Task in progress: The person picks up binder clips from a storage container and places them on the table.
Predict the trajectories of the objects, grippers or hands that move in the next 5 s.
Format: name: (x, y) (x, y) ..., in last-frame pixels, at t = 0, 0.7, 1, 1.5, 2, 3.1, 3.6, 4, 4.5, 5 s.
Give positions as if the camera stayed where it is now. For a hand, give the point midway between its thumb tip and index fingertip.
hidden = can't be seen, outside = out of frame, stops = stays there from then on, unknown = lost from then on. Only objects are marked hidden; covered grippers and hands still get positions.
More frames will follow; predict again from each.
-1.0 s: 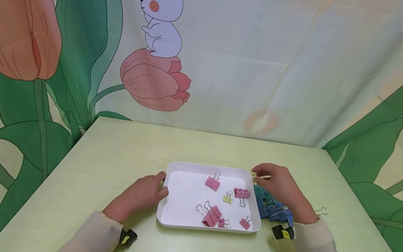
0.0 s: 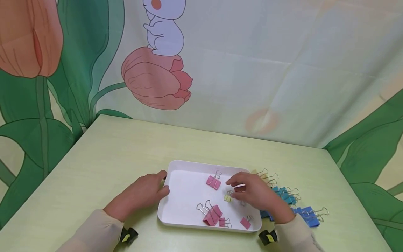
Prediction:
small yellow binder clip: (227, 198) (227, 199) (227, 202) (225, 201) (228, 188) (267, 166) (278, 169) (281, 171) (280, 178) (276, 182)
right hand: (222, 183) (221, 187) (220, 189) (221, 187) (226, 178) (262, 159) (271, 161) (275, 163) (274, 167) (269, 170)

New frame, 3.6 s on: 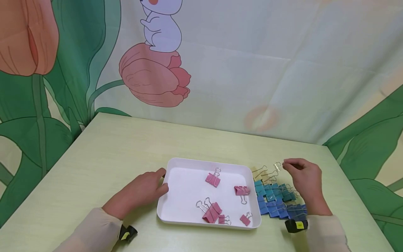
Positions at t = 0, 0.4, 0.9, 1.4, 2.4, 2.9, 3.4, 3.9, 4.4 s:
small yellow binder clip: (277, 166) (280, 168) (280, 175) (276, 179) stops
right hand: (271, 158) (275, 160) (273, 164) (269, 167) (265, 167) (253, 166) (231, 170) (203, 187) (197, 197)

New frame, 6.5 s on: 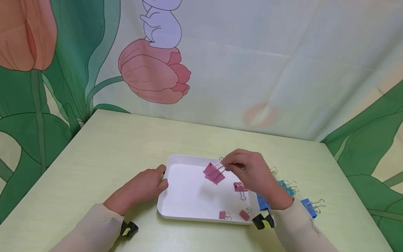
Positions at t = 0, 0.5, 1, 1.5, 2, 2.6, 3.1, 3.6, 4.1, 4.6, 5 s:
large pink binder clip: (214, 173) (228, 151) (229, 149) (233, 155) stops
right hand: (217, 162) (232, 142) (230, 140) (231, 144) (232, 144) (230, 142) (221, 152) (230, 176) (217, 169) (209, 161) (208, 163)

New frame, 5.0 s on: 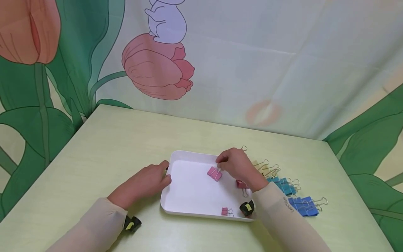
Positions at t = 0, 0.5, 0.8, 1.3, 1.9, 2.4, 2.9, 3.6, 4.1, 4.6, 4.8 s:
medium pink binder clip: (215, 174) (215, 173) (219, 169) (229, 145) (244, 137) (253, 140) (248, 148) (242, 153) stops
right hand: (211, 160) (212, 162) (217, 159) (230, 140) (242, 132) (249, 134) (244, 141) (239, 145) (237, 145) (243, 141) (245, 141)

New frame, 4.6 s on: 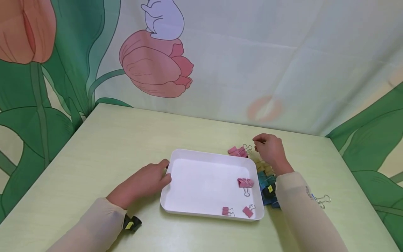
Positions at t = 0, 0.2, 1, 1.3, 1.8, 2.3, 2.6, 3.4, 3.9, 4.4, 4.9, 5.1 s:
medium pink binder clip: (246, 183) (246, 183) (246, 183) (246, 183) (243, 184) (242, 191) (239, 188) (254, 155) (258, 144) (257, 145) (254, 149) (252, 150)
right hand: (244, 139) (246, 139) (236, 174) (234, 180) (235, 182) (235, 182) (236, 177) (253, 148) (256, 138) (255, 138) (251, 141) (250, 142)

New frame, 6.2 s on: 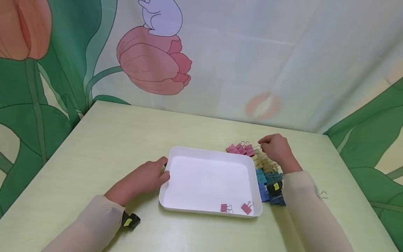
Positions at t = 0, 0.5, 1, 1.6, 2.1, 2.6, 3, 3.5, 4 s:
small pink binder clip: (224, 208) (224, 208) (224, 208) (224, 208) (226, 209) (228, 210) (229, 209) (234, 181) (246, 159)
right hand: (249, 141) (241, 149) (229, 167) (219, 195) (219, 201) (221, 199) (222, 198) (230, 173) (242, 154)

